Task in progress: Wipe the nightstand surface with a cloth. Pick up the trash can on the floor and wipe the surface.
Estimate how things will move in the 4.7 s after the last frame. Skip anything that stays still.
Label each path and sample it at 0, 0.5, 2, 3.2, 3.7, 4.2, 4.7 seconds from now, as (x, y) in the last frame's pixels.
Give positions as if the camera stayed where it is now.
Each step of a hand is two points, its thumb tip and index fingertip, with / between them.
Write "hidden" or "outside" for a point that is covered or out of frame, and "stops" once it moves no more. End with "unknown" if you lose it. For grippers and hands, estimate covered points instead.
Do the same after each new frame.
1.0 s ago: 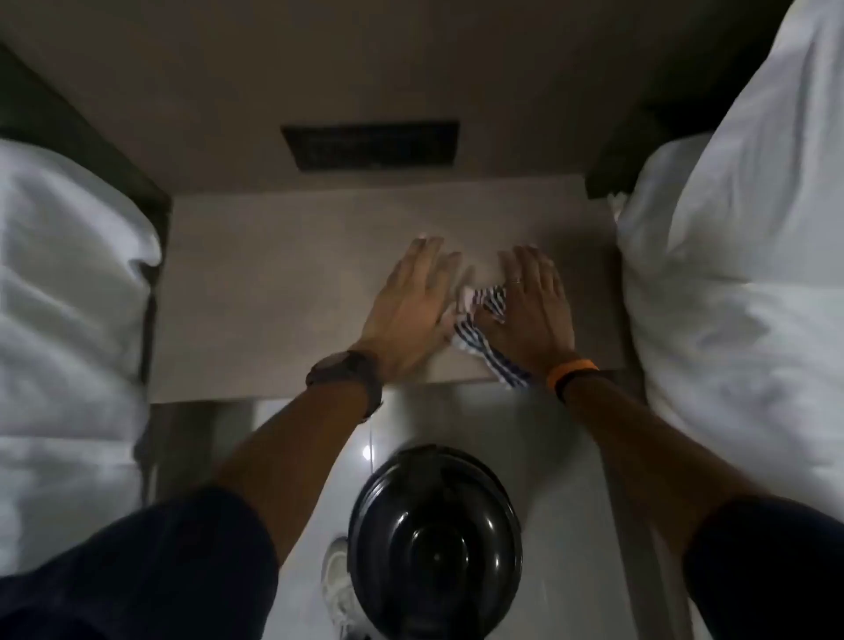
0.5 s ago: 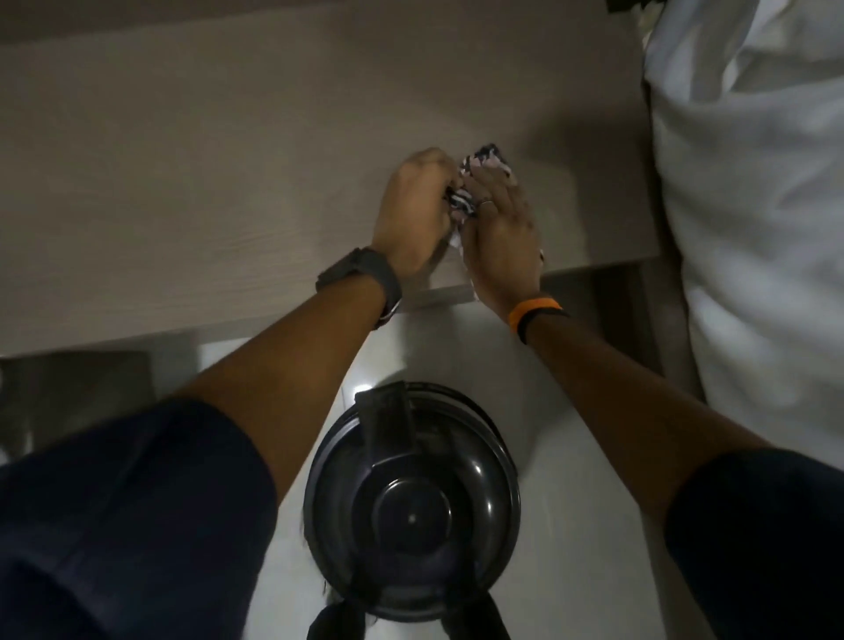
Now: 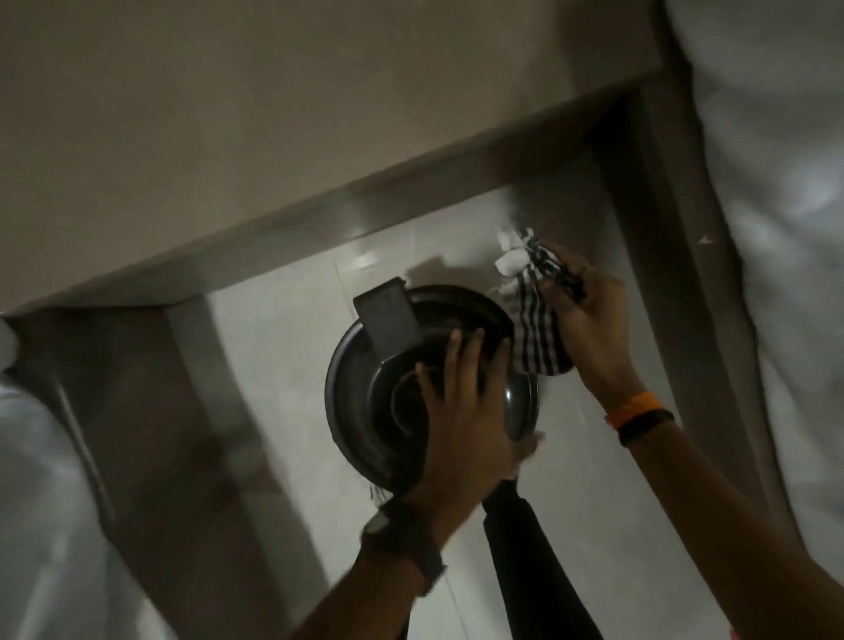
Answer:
black and white checkered cloth: (538, 306) (571, 382) (459, 355) (373, 372) (387, 341) (412, 381) (428, 363)
dark pedal trash can with black lid: (425, 389) (404, 372) (360, 375) (367, 401) (370, 407) (385, 396) (373, 388)
left hand: (538, 431)/(499, 341) (485, 418)/(428, 327) (366, 374)/(306, 316) (371, 397)/(357, 398) (407, 440)/(389, 445) (376, 363)/(366, 358) (389, 365)/(316, 314)
right hand: (547, 278)/(540, 249) (578, 367)/(568, 340) (469, 342)/(471, 326) (377, 360)/(363, 341) (395, 354)/(382, 341) (416, 384)/(407, 358) (427, 366)/(419, 340)

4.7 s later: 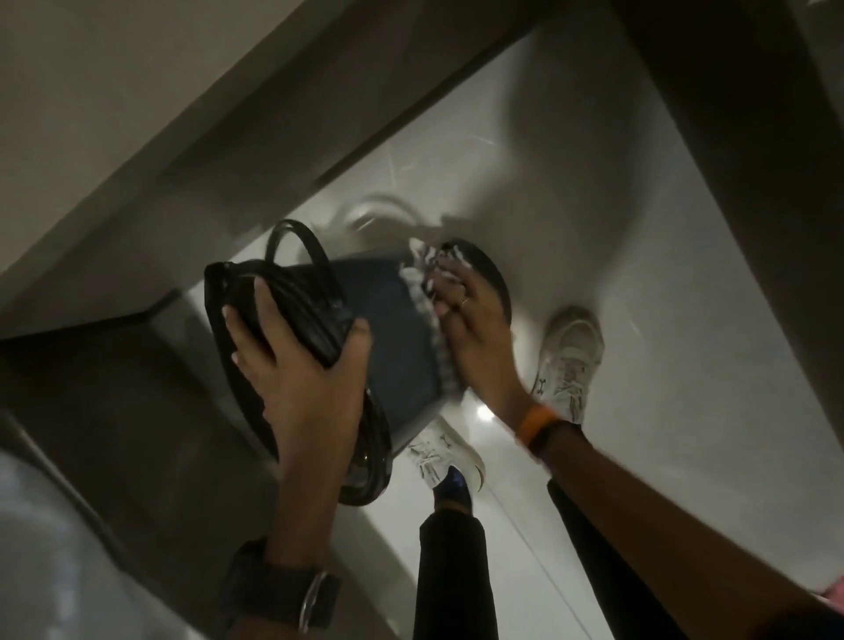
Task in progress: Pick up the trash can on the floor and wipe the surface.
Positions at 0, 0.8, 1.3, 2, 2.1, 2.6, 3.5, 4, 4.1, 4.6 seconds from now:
black and white checkered cloth: (433, 303) (451, 280) (400, 260) (437, 205) (369, 251) (371, 257) (468, 243) (429, 269) (495, 235) (465, 288)
dark pedal trash can with black lid: (363, 350) (359, 306) (362, 287) (346, 244) (350, 229) (375, 233) (462, 256) (465, 236) (461, 242) (454, 230)
left hand: (373, 315)/(265, 271) (406, 304)/(251, 245) (346, 343)/(247, 292) (348, 295)/(212, 218) (341, 280)/(219, 218) (318, 234)/(302, 251) (437, 297)/(335, 194) (382, 272)/(353, 244) (385, 284)/(345, 242) (387, 295)/(327, 247)
right hand: (432, 307)/(415, 277) (461, 275)/(459, 246) (412, 273)/(398, 240) (429, 229)/(424, 190) (375, 287)/(358, 242) (388, 306)/(362, 262) (481, 265)/(475, 217) (463, 299)/(441, 260) (510, 256)/(505, 211) (473, 331)/(471, 278)

